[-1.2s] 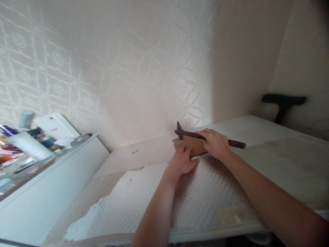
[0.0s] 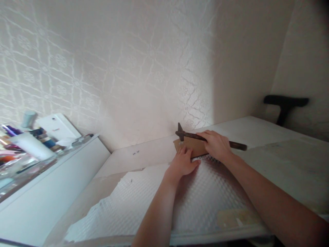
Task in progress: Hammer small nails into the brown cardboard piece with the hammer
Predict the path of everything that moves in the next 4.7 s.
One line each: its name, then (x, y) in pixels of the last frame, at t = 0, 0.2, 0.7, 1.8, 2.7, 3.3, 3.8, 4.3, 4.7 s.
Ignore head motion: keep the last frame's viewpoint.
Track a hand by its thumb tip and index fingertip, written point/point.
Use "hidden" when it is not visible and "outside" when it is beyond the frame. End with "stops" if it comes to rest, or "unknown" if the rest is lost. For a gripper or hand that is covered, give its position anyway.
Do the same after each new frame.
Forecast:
dark wooden-handled hammer: (202, 139) (202, 139) (202, 138) (202, 139) (202, 139) (202, 139) (206, 137) (223, 137) (226, 137)
right hand: (206, 140)/(196, 134) (206, 140)/(196, 134) (206, 140)/(196, 134) (206, 140)/(196, 134) (206, 141)/(196, 135) (206, 140)/(196, 135) (208, 139)/(200, 132) (223, 138)/(221, 133) (224, 138)/(225, 135)

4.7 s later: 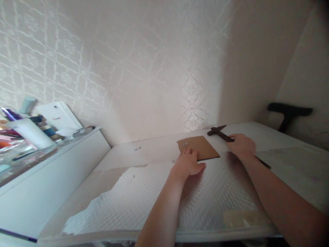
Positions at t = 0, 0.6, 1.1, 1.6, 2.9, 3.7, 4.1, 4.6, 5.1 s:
brown cardboard piece: (198, 148) (198, 149) (197, 149) (194, 149) (194, 149) (193, 154) (192, 156) (193, 156) (195, 156)
small metal nail: hidden hidden hidden hidden (136, 146) (182, 141) (181, 145) (182, 147) (183, 147)
left hand: (207, 165)/(198, 152) (206, 164)/(198, 153) (198, 144)/(201, 142) (142, 143)/(142, 141) (135, 146)/(135, 147) (182, 140)/(182, 138) (181, 144)/(181, 142) (183, 148)/(183, 144) (184, 149)/(183, 145)
right hand: (228, 141)/(228, 138) (217, 139)/(215, 134) (199, 148)/(196, 143) (199, 147)/(198, 143) (199, 147)/(197, 143) (194, 153)/(192, 148) (194, 153)/(192, 148) (195, 153)/(192, 148) (202, 145)/(201, 140)

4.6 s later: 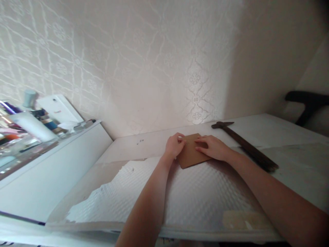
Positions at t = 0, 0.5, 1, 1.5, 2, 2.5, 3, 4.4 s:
dark wooden-handled hammer: (239, 139) (239, 139) (235, 136) (231, 124) (215, 127) (210, 135) stops
right hand: (196, 147)/(194, 142) (205, 139)/(204, 134) (235, 135)/(232, 132) (229, 128)/(229, 116) (217, 130)/(213, 119) (210, 136)/(201, 129) stops

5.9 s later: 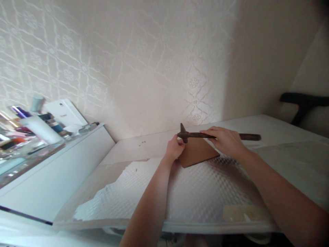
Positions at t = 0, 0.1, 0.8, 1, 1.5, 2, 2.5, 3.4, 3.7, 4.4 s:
small metal nail: hidden hidden hidden hidden (185, 143) (185, 143) (185, 143) (185, 144) (185, 144) (188, 137)
left hand: (184, 146)/(183, 138) (184, 145)/(183, 137) (183, 145)/(183, 138) (183, 145)/(183, 138) (183, 146)/(183, 138) (183, 146)/(183, 137) (183, 146)/(183, 138) (183, 146)/(183, 138) (183, 146)/(183, 138) (188, 154)/(178, 138)

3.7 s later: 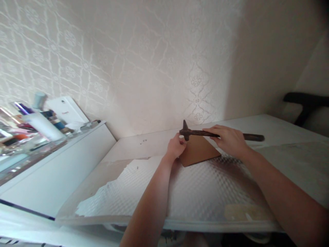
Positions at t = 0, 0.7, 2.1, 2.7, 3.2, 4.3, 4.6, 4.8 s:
brown cardboard piece: (198, 150) (198, 150) (198, 142) stops
small metal nail: (186, 143) (189, 136) stops
left hand: (184, 145)/(184, 137) (190, 153)/(179, 137) (209, 157)/(201, 145) stops

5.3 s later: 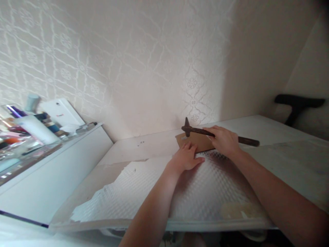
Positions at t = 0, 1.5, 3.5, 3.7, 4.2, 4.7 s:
dark wooden-handled hammer: (210, 133) (215, 131) (234, 142) stops
left hand: (206, 159)/(197, 145) (205, 159)/(196, 145) (202, 156)/(196, 153) (200, 154)/(196, 154) (155, 136)/(156, 136) (141, 143)/(141, 143)
right hand: (212, 135)/(203, 129) (214, 133)/(209, 125) unknown

